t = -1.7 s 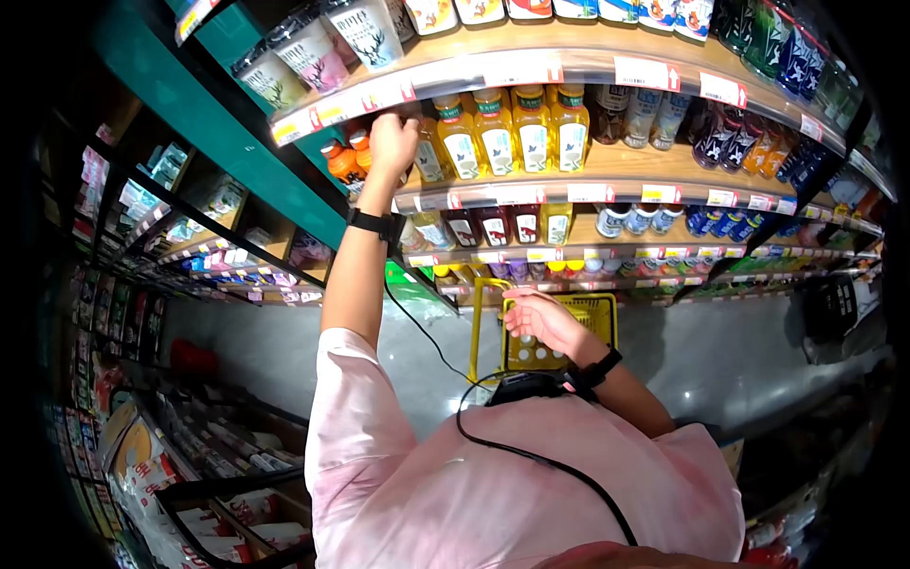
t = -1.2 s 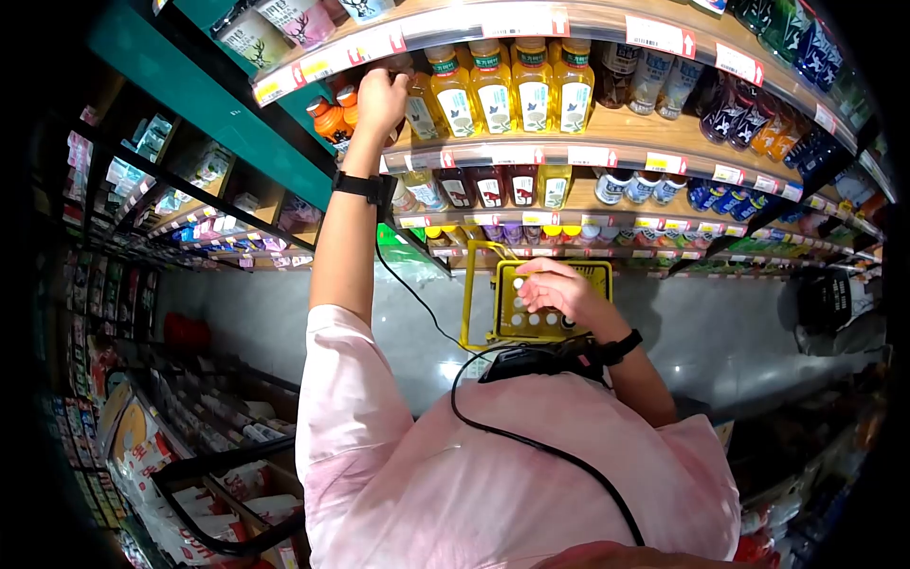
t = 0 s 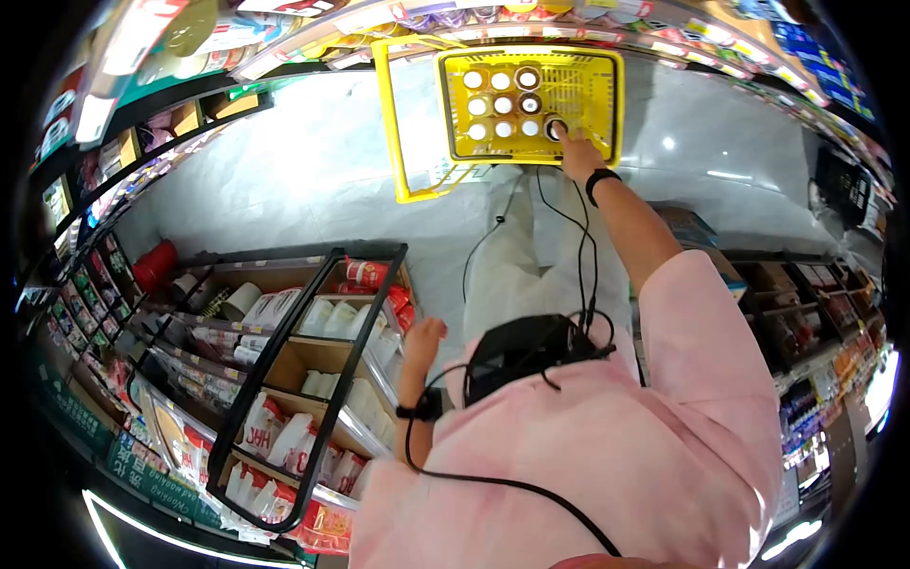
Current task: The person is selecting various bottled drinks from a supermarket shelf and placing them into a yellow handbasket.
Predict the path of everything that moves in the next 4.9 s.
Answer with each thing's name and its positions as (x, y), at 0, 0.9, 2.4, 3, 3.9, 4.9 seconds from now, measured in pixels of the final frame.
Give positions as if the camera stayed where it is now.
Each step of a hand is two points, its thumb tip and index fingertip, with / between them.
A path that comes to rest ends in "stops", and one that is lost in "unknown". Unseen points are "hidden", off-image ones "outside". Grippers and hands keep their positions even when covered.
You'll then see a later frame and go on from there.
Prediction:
dark oolong tea bottle: (556, 129) outside outside (681, 534) hidden hidden

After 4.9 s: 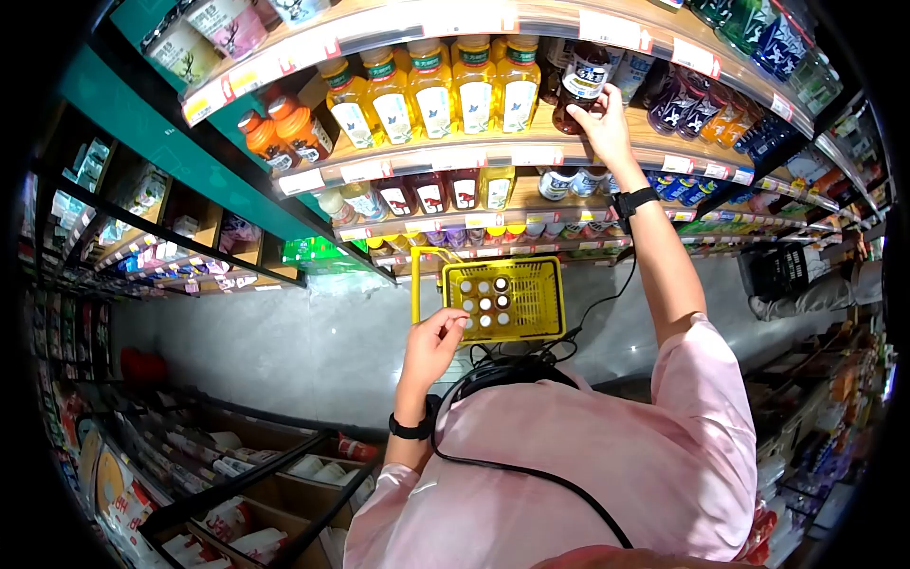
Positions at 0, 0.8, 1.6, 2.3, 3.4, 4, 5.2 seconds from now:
amber tea bottle with blue label: (502, 302) (502, 302) (502, 302) (502, 297) (613, 268) (580, 230) (625, 93)
left hand: (461, 318)/(463, 315) (445, 342)/(439, 352) (431, 388)/(423, 388) (439, 425)/(433, 429) (606, 293)/(613, 267) (573, 210)/(584, 210) (419, 399)/(421, 397)
right hand: (571, 103)/(592, 81) (569, 102)/(588, 85) (557, 317)/(557, 307) (502, 306)/(499, 297) (647, 237)/(628, 219) (591, 279)/(598, 228) (615, 105)/(639, 89)

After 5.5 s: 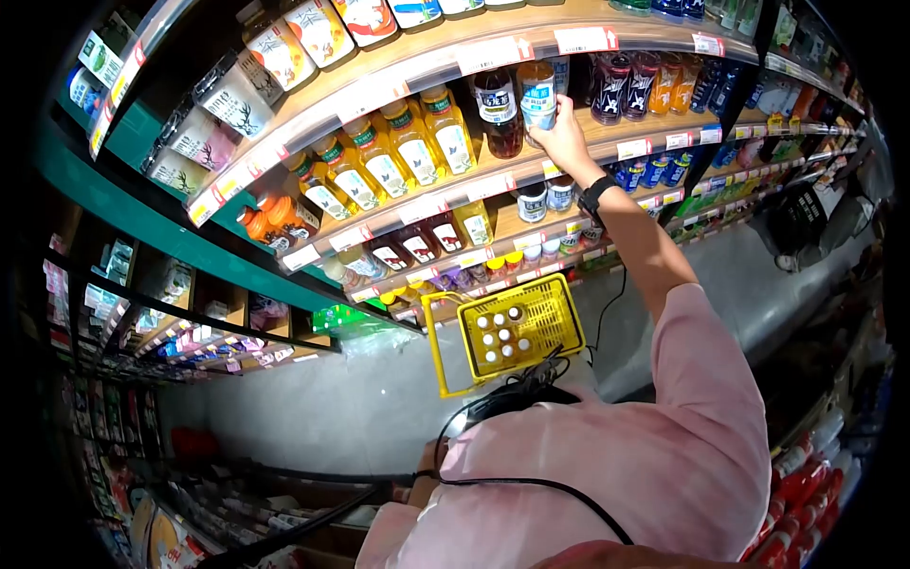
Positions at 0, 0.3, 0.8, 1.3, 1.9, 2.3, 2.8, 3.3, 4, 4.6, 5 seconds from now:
pale tea bottle with teal label: (515, 313) (515, 313) (515, 313) (515, 313) (514, 312) (520, 317) (524, 236) (579, 197) (586, 102) (564, 97) (562, 98)
left hand: (453, 440)/(452, 437) (457, 405)/(462, 405) (456, 410)/(459, 413) (457, 421)/(461, 429) (461, 475)/(461, 473) (419, 376)/(416, 367) (558, 252)/(529, 225) (618, 247)/(595, 226) (510, 332)/(515, 336) (508, 426)/(515, 429) (516, 405)/(521, 410)
right hand: (533, 123)/(552, 95) (531, 121)/(546, 97) (532, 124)/(543, 100) (536, 264)/(533, 250) (507, 318)/(507, 308) (516, 314)/(514, 309) (550, 186)/(539, 158) (612, 215)/(588, 172) (592, 88)/(584, 75) (568, 105)/(567, 78) (569, 109)/(584, 80)

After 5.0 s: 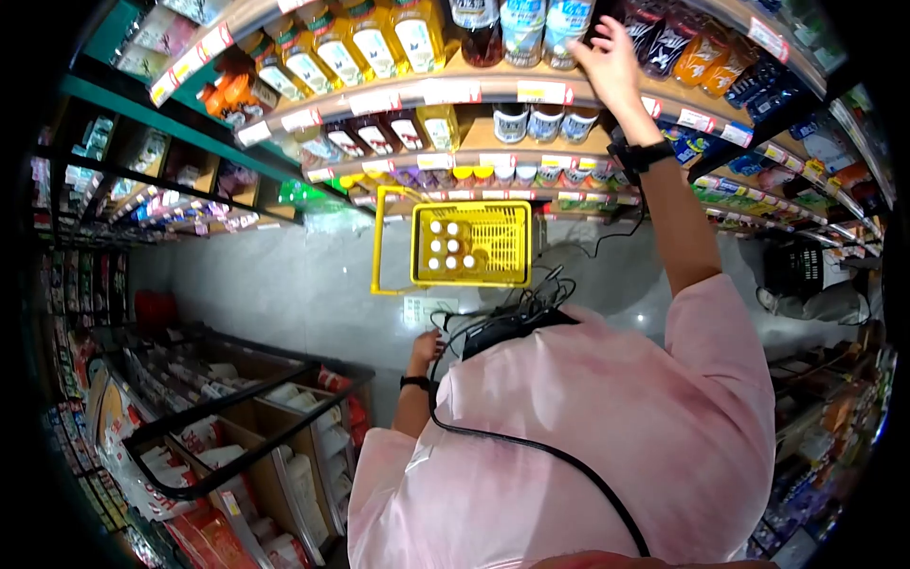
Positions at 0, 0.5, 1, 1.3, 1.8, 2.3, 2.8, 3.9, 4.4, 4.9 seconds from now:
yellow fruit tea bottle with white label: (469, 262) (469, 262) (460, 277) (474, 272) (500, 219) (493, 170) (541, 205) (570, 122) (555, 1) outside
left hand: (437, 331)/(442, 337) (431, 342)/(434, 342) (475, 270)/(473, 261) (476, 270)/(475, 264) (489, 231)/(498, 216) (451, 72)/(470, 77) (508, 90)/(486, 124) (624, 80)/(599, 60) outside unknown
right hand: (562, 42)/(592, 19) (561, 294)/(562, 284) (598, 353)/(601, 349) (609, 341)/(613, 344) (554, 247)/(547, 208) (551, 227)/(515, 178) (620, 209)/(542, 217) (629, 190)/(613, 134) (661, 66)/outside unknown

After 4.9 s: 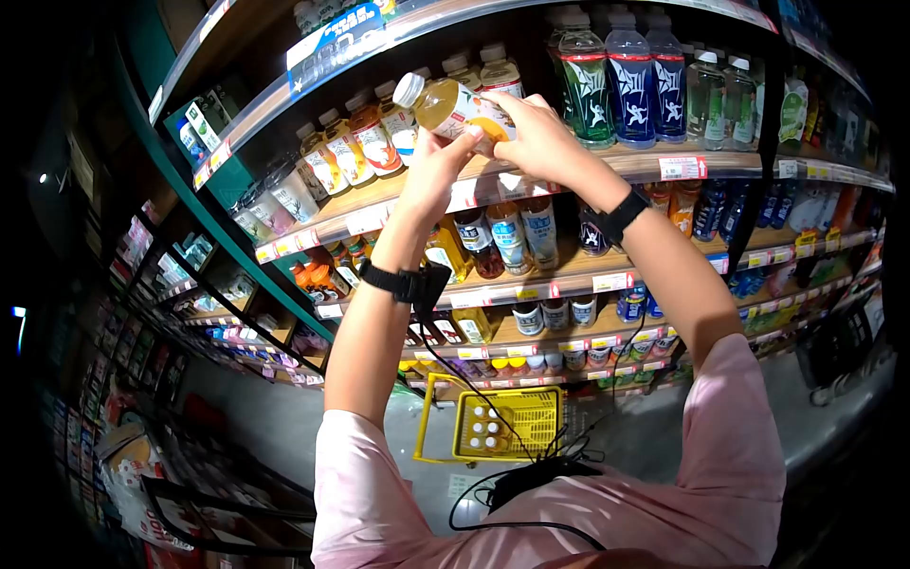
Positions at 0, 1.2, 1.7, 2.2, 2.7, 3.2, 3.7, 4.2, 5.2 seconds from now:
yellow fruit tea bottle with white label: (458, 114) (519, 127) (519, 127) (519, 127) (519, 127) (519, 127) (519, 127) (519, 127) (506, 108)
yellow fruit tea bottle with white label: (493, 413) (493, 413) (493, 413) (492, 408) (497, 414) (485, 399) (398, 312) (420, 254) (419, 125)
left hand: (475, 121)/(469, 106) (493, 408)/(497, 408) (491, 503)/(488, 506) (499, 422)/(493, 408) (502, 414)/(501, 407) (474, 409)/(474, 393) (369, 302)/(361, 267) (379, 189)/(379, 178) (429, 122)/(395, 96)
right hand: (496, 146)/(491, 93) (595, 411)/(573, 406) (599, 472)/(594, 468) (611, 509)/(612, 505) (612, 523)/(621, 521) (602, 475)/(605, 473) (495, 349)/(491, 317) (460, 311)/(460, 271) (521, 141)/(541, 103)

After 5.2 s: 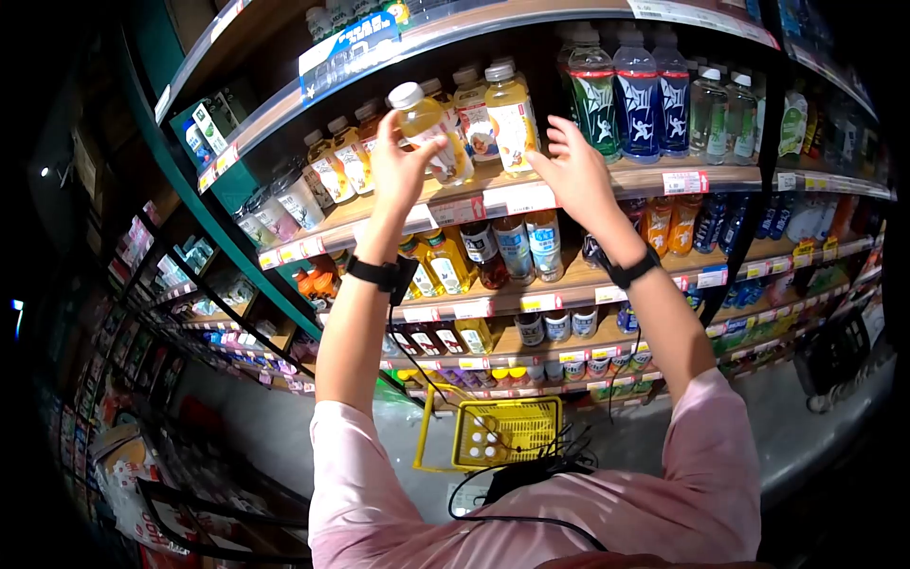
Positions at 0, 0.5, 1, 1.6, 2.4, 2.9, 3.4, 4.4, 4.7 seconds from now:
yellow fruit tea bottle with white label: (513, 121) (518, 122) (523, 119) (450, 138) (344, 165) (332, 212) hidden hidden hidden
yellow fruit tea bottle with white label: (431, 137) (472, 131) (467, 130) (395, 152) (307, 178) (311, 222) hidden hidden hidden
left hand: (441, 133)/(407, 106) (476, 134)/(450, 110) (478, 156)/(457, 139) (425, 174)/(393, 160) (332, 199)/(298, 184) (333, 238)/(314, 227) (451, 499)/(445, 508) (483, 435)/(481, 425) (474, 464)/(470, 453)
right hand: (532, 155)/(552, 118) (524, 135)/(535, 104) (523, 140)/(536, 109) (441, 168)/(452, 123) (343, 190)/(356, 155) (344, 222)/(353, 193) (569, 450)/(576, 447) (614, 508)/(619, 508) (606, 483)/(609, 482)

